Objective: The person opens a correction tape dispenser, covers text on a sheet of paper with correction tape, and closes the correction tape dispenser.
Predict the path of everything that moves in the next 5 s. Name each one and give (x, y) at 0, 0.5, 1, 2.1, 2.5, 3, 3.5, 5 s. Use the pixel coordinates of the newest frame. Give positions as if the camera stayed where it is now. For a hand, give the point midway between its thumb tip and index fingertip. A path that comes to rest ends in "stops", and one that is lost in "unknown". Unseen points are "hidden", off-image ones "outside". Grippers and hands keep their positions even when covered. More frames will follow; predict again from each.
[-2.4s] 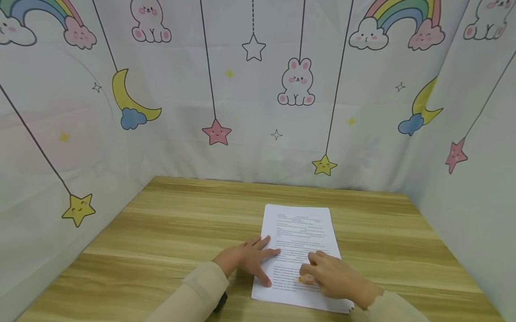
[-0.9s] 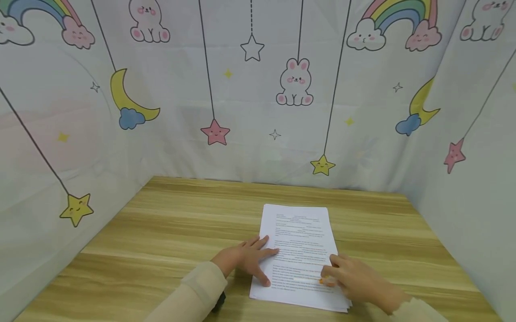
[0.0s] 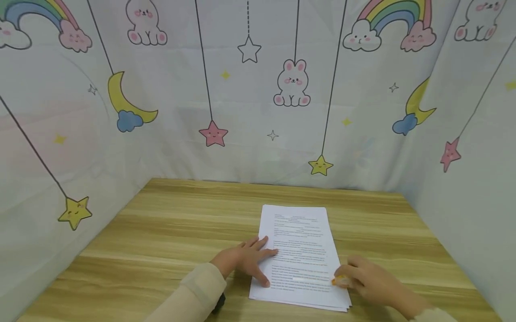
orange and clear correction tape dispenser: (343, 282) (348, 265) (333, 271) (282, 282) (279, 284) (279, 285) (284, 285) (307, 289)
right hand: (337, 274) (340, 262) (328, 267) (276, 276) (274, 279) (271, 280) (275, 279) (299, 284)

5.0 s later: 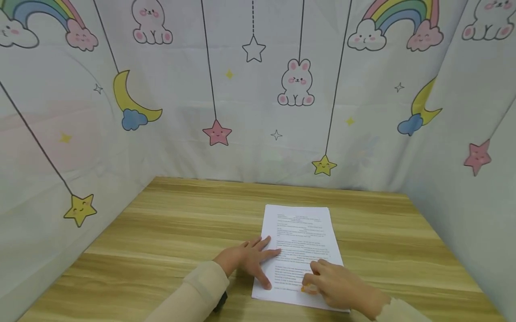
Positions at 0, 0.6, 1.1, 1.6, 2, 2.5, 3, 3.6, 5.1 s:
orange and clear correction tape dispenser: (310, 289) (317, 290) (321, 273) (318, 273) (310, 258) (305, 246) (304, 247) (308, 255) (323, 250)
right hand: (302, 285) (309, 285) (315, 268) (312, 269) (304, 255) (297, 243) (297, 244) (300, 250) (319, 248)

